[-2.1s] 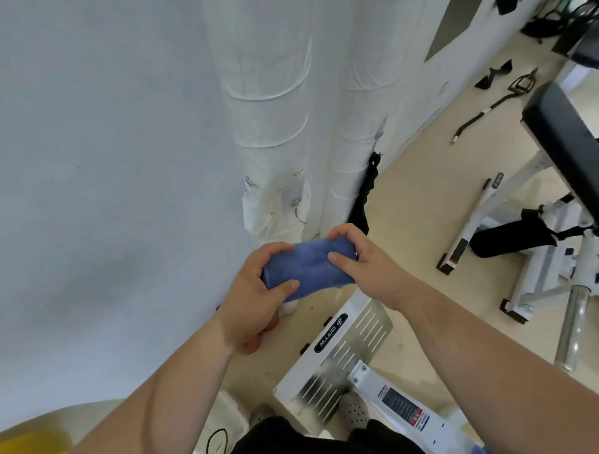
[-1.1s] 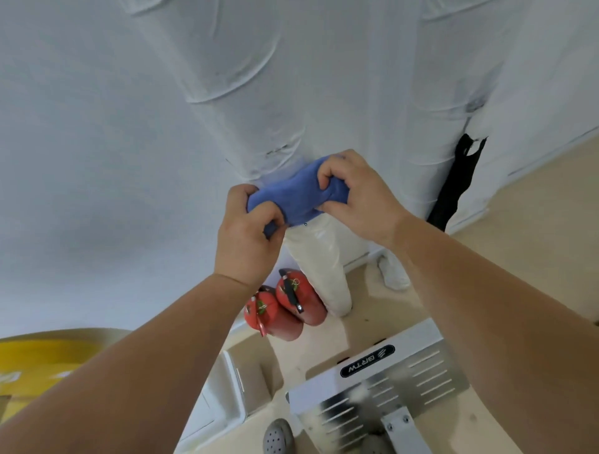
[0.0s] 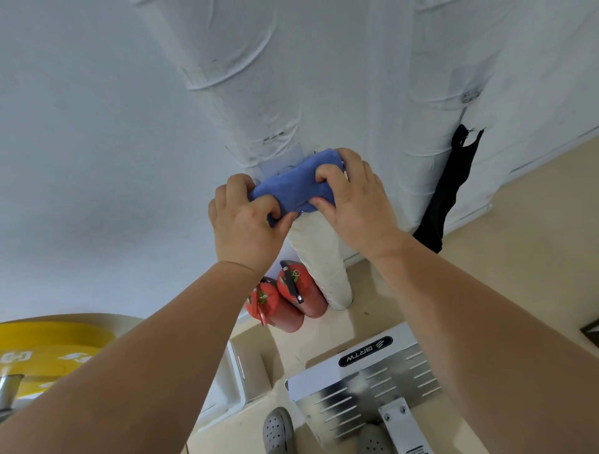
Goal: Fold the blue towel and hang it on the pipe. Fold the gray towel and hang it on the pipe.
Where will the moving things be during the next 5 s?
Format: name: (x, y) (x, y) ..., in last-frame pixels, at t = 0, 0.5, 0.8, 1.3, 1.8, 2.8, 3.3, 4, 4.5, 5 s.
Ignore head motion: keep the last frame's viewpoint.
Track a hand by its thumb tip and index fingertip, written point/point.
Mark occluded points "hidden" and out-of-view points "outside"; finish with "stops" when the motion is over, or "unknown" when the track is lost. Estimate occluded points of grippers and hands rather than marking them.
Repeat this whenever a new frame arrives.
blue towel: (296, 185) (291, 184) (291, 184) (301, 188) (308, 189) stops
left hand: (290, 213)/(270, 216) (285, 247)/(277, 195) (290, 248)/(275, 196) (276, 279)/(264, 215) outside/(287, 402) outside unknown
right hand: (316, 198)/(324, 176) (334, 207)/(320, 166) (335, 208)/(318, 168) (346, 251)/(329, 193) outside unknown

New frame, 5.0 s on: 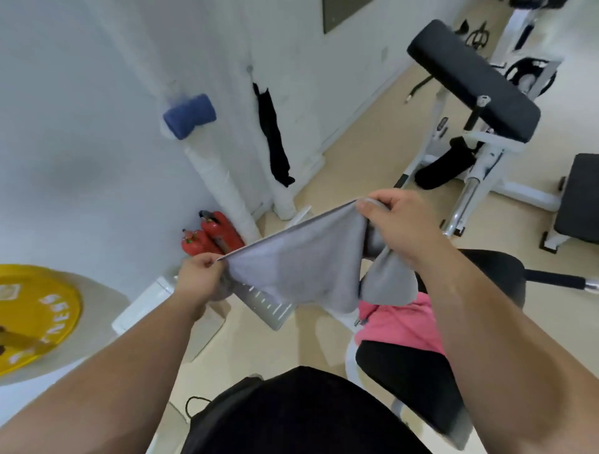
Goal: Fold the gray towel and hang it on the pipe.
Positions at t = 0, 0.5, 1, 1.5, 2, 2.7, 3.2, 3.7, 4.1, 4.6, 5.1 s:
gray towel: (309, 259) (202, 252) (135, 229) (155, 181) (183, 151) (194, 148) (195, 142) (173, 142) (169, 123) (181, 116) (195, 134)
left hand: (222, 264)/(230, 267) (163, 224)/(169, 221) (121, 204)/(124, 208) (112, 172)/(114, 174) (160, 135)/(156, 127) (180, 122)/(185, 126) (184, 115)/(186, 120) (126, 100)/(130, 97) (97, 103)/(103, 106) (109, 116)/(113, 115) (134, 128)/(144, 118)
right hand: (360, 200)/(361, 215) (222, 213)/(227, 223) (148, 211)/(151, 212) (185, 168)/(181, 161) (175, 138)/(160, 128) (185, 132)/(186, 129) (185, 126)/(190, 124) (205, 146)/(212, 136) (214, 111)/(229, 113) (220, 71)/(227, 63) (230, 91)/(218, 92)

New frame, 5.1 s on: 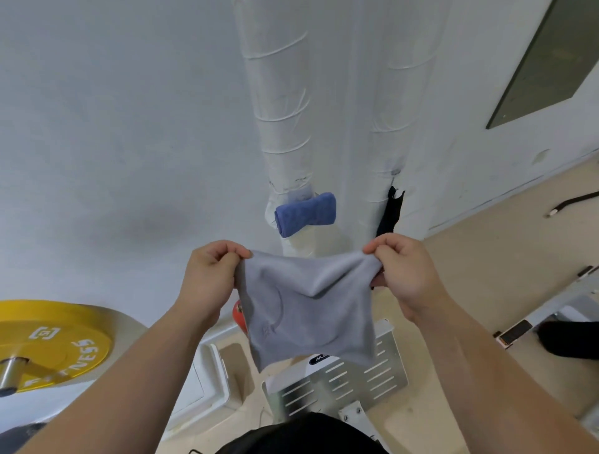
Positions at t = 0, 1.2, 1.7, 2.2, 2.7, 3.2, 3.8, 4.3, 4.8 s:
gray towel: (309, 304) (317, 337) (297, 274) (325, 255) (307, 244) (283, 225) (289, 271) (254, 259) (205, 262)
left hand: (233, 260)/(251, 259) (304, 280)/(301, 275) (260, 229)/(271, 224) (266, 218)/(298, 161) (294, 191)/(331, 175) (232, 188)/(253, 156) (230, 257)/(239, 232) (262, 258)/(253, 230) (198, 251)/(213, 233)
right hand: (380, 253)/(365, 254) (308, 285)/(321, 276) (335, 256)/(348, 255) (344, 173)/(358, 170) (339, 239)/(332, 231) (329, 269)/(317, 259) (339, 274)/(331, 250) (259, 248)/(254, 219) (217, 251)/(222, 201)

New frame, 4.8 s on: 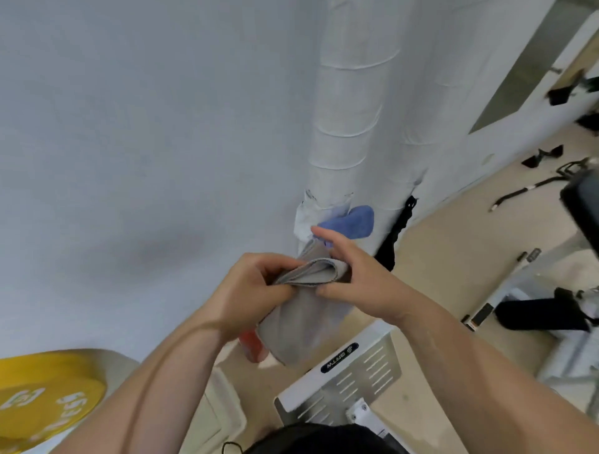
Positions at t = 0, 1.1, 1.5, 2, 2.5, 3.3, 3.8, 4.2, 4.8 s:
gray towel: (304, 304) (360, 232) (450, 187) (558, 96) outside outside outside outside outside
left hand: (289, 291)/(312, 271) (346, 257)/(343, 207) (445, 195)/(439, 179) (549, 91)/(577, 79) outside outside outside outside outside
right hand: (315, 290)/(310, 231) (370, 256)/(373, 206) (470, 190)/(468, 177) (588, 81)/(596, 79) outside outside outside outside outside

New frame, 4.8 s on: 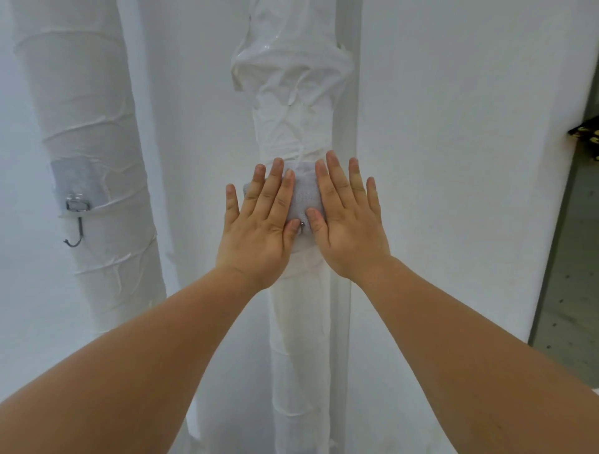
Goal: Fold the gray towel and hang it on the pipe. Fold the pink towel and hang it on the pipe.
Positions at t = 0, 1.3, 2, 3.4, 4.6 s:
gray towel: (305, 201) (286, 212) hidden hidden hidden
left hand: (294, 216)/(283, 171) (192, 353)/(189, 298) outside unknown
right hand: (312, 207)/(324, 163) (222, 346)/(245, 300) outside unknown

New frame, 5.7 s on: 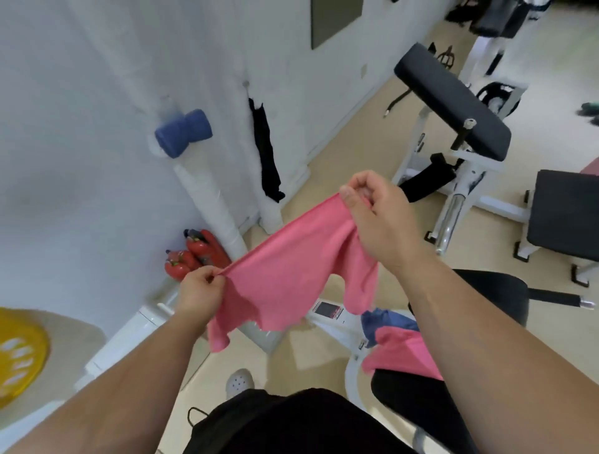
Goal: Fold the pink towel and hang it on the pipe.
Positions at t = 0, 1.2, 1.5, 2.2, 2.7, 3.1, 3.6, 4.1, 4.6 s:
pink towel: (292, 267) (99, 229) (92, 211) (30, 206) (32, 187) (39, 205) (43, 202) (29, 201) (23, 201)
left hand: (219, 276)/(228, 282) (151, 224)/(158, 226) (138, 212)/(141, 209) (106, 214)/(112, 187) (92, 211)/(96, 207) (105, 208)/(115, 215) (106, 203)/(115, 201) (103, 211)/(105, 197) (101, 201)/(105, 201)
right hand: (344, 188)/(346, 196) (150, 217)/(143, 221) (172, 214)/(156, 204) (104, 209)/(101, 209) (120, 183)/(124, 189) (119, 184)/(122, 200) (109, 199)/(108, 203) (99, 204)/(106, 204) (97, 202)/(119, 196)

